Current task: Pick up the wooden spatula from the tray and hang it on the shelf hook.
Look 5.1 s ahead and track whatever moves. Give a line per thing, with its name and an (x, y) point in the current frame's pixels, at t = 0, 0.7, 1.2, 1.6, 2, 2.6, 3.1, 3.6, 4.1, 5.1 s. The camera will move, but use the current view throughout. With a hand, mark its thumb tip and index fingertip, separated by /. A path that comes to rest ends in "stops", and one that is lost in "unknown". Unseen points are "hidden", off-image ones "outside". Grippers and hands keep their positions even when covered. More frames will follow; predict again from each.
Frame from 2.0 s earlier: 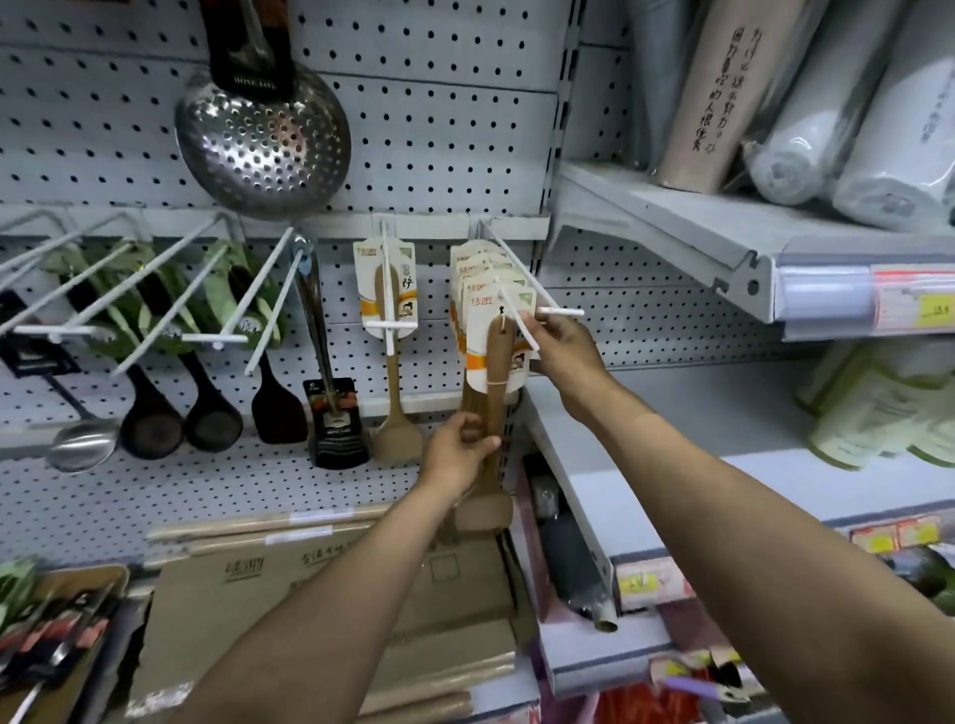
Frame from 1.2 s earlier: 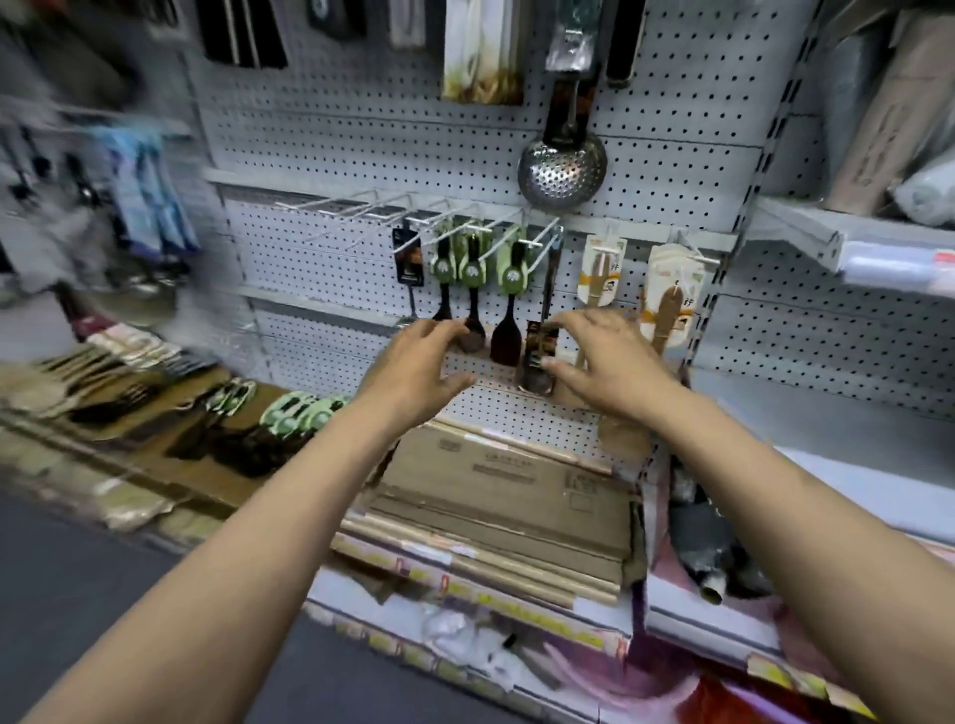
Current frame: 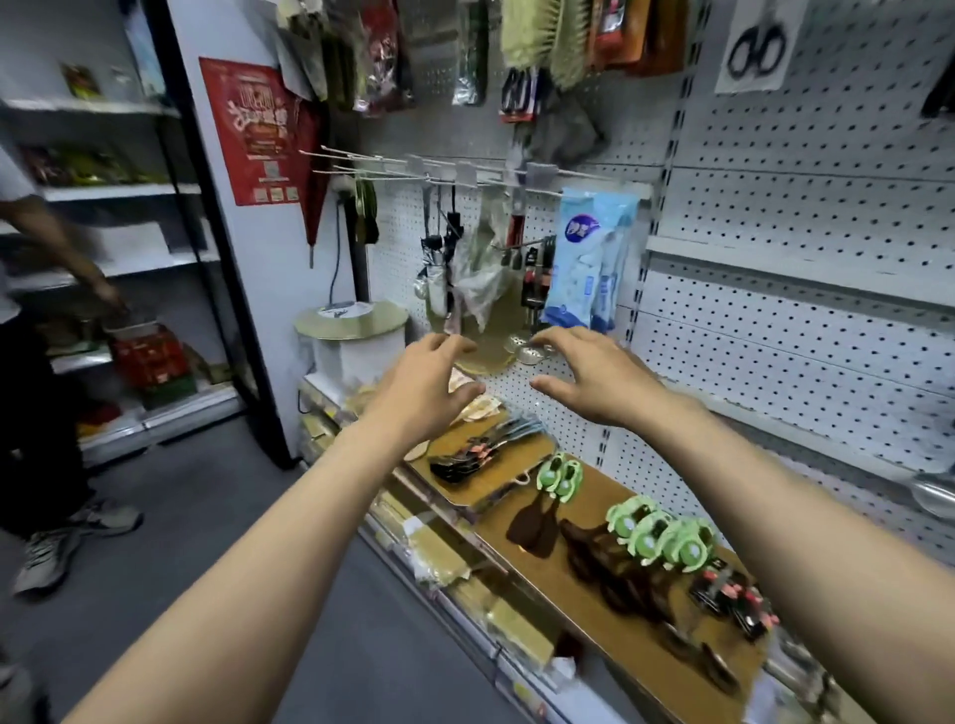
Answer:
wooden spatula with card label: hidden (441, 434) (441, 434) (441, 434) (449, 431) (452, 422) (449, 422) (448, 418) (497, 451) outside
wooden spatula with card label: hidden (428, 420) (428, 420) (428, 420) (432, 419) (440, 430) (442, 434) (438, 421) (483, 449) outside
left hand: (483, 386)/(474, 346) (402, 303)/(405, 285) (418, 347)/(425, 341) (423, 394)/(426, 392) (431, 405)/(432, 404) (444, 416)/(440, 407) (444, 422)/(442, 420) (440, 409)/(436, 409) (482, 442)/(473, 438) outside
right hand: (530, 379)/(532, 337) (429, 306)/(440, 290) (438, 362)/(450, 363) (443, 410)/(446, 422) (446, 420)/(450, 428) (450, 413)/(450, 417) (448, 411)/(451, 415) (446, 409)/(447, 410) (496, 443)/(497, 445) outside

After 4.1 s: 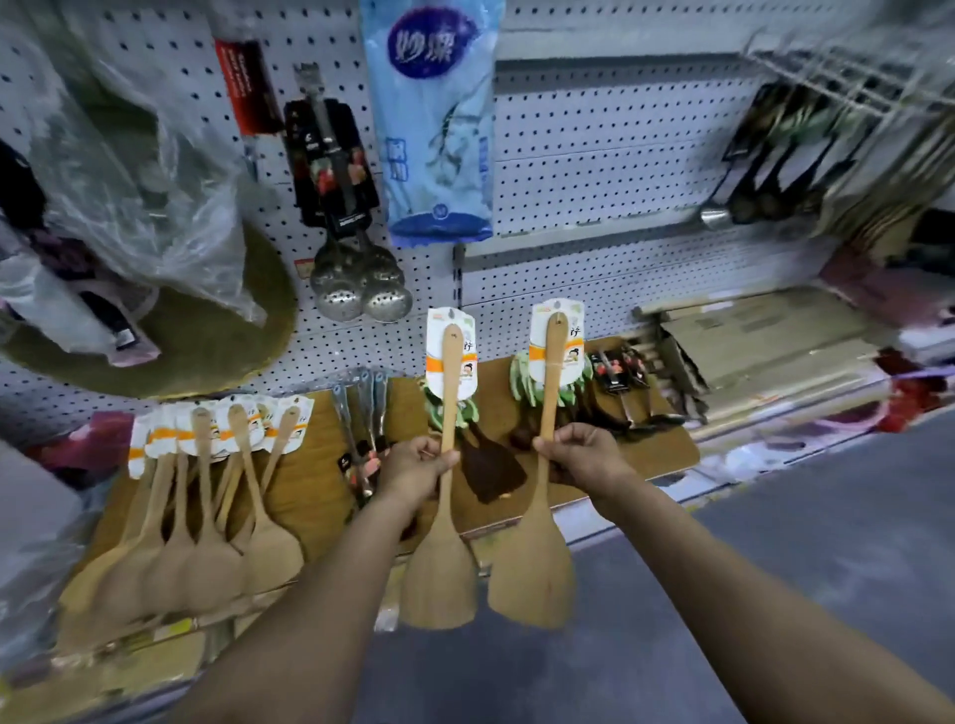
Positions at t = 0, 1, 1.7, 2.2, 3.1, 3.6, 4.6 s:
wooden spatula with card label: (545, 455) outside outside outside outside outside hidden
wooden spatula with card label: (446, 463) outside outside outside outside outside outside
left hand: (458, 460)/(440, 466) outside outside outside outside outside outside
right hand: (535, 448)/(555, 450) outside outside outside outside outside outside

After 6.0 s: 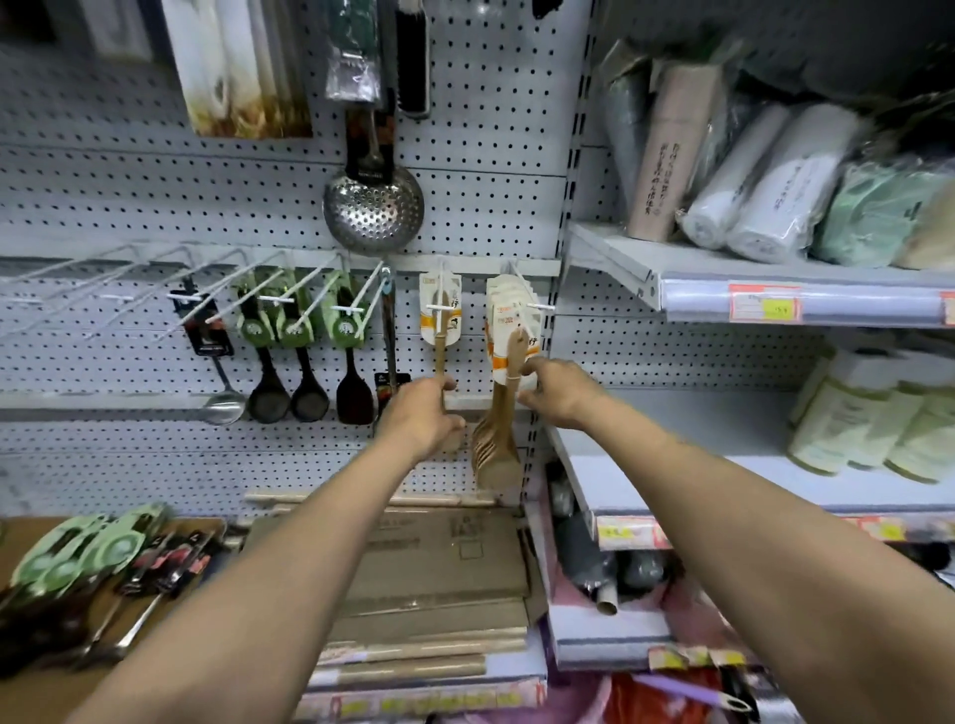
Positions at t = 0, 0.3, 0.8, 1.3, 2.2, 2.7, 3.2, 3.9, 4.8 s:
left hand: (464, 422)/(455, 383) (370, 410)/(366, 353) outside outside outside outside outside outside outside
right hand: (517, 392)/(521, 367) (444, 388)/(450, 346) outside outside outside outside outside outside outside

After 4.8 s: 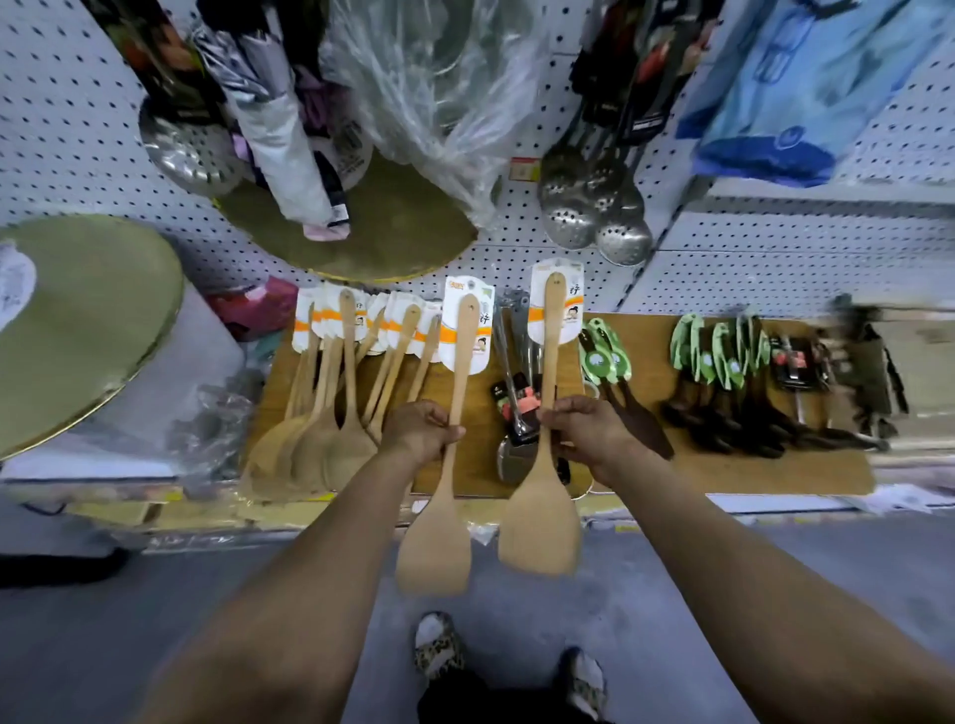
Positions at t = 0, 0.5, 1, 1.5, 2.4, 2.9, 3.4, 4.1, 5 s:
wooden spatula with card label: (546, 418) outside outside outside outside outside outside outside hidden
wooden spatula with card label: (452, 433) (797, 495) outside outside outside outside outside outside outside
left hand: (466, 434)/(451, 425) (804, 499)/(802, 491) outside outside outside outside outside outside outside
right hand: (537, 417)/(554, 415) (929, 517)/outside outside outside outside outside outside outside outside

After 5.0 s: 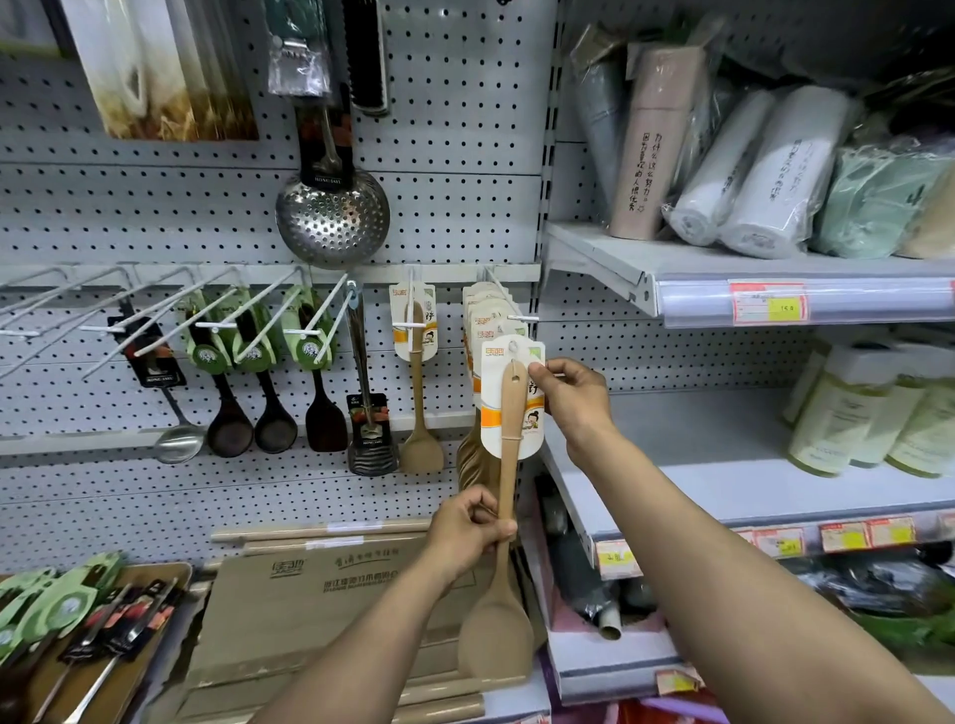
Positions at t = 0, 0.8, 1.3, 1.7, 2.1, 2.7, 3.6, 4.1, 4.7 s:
wooden spatula with card label: (506, 505) (499, 441) (501, 445) (489, 429) stops
left hand: (511, 530)/(499, 520) (504, 470)/(495, 467) (504, 473)/(496, 459) (426, 494)/(409, 451) (127, 550)/(107, 464) unknown
right hand: (533, 366)/(532, 372) (518, 342)/(513, 348) (522, 363)/(520, 368) (485, 437)/(487, 405) (263, 468)/(255, 401) outside unknown

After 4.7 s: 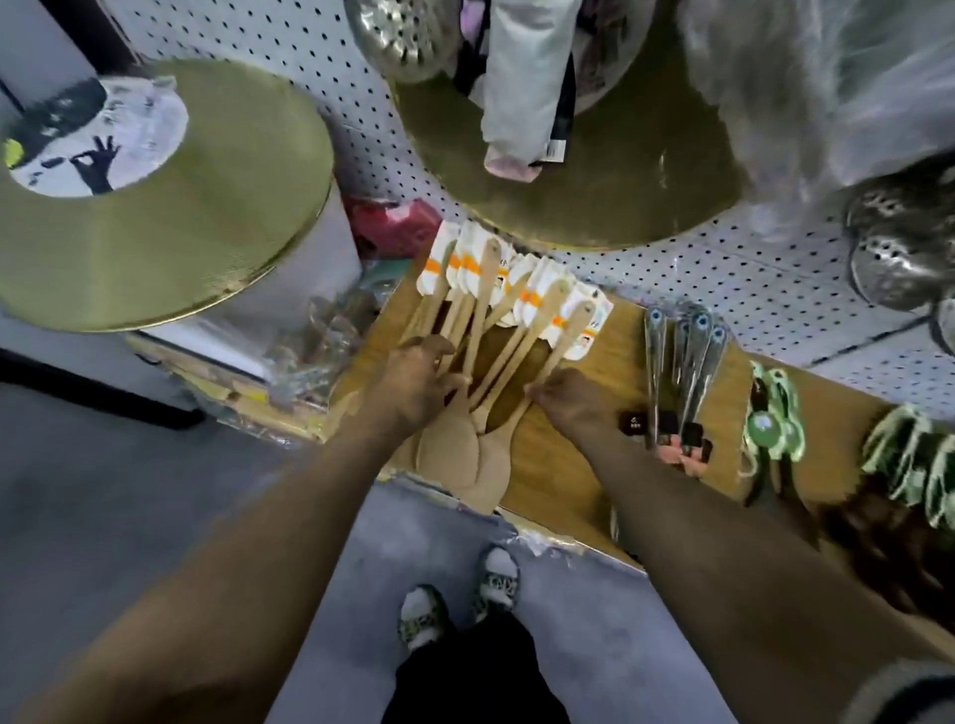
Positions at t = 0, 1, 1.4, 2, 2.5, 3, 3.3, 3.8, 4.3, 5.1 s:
wooden spatula with card label: (525, 403) (558, 421) (572, 435) (760, 586) outside outside hidden hidden hidden outside
wooden spatula with card label: (467, 366) (477, 362) (483, 364) (636, 504) outside outside outside outside outside outside
left hand: (464, 377)/(450, 352) (497, 348)/(464, 342) (495, 357)/(468, 335) (666, 506)/(645, 495) outside outside outside outside outside outside
right hand: (531, 388)/(548, 391) (557, 397)/(565, 395) (571, 417)/(577, 413) (755, 559)/(784, 566) outside outside unknown

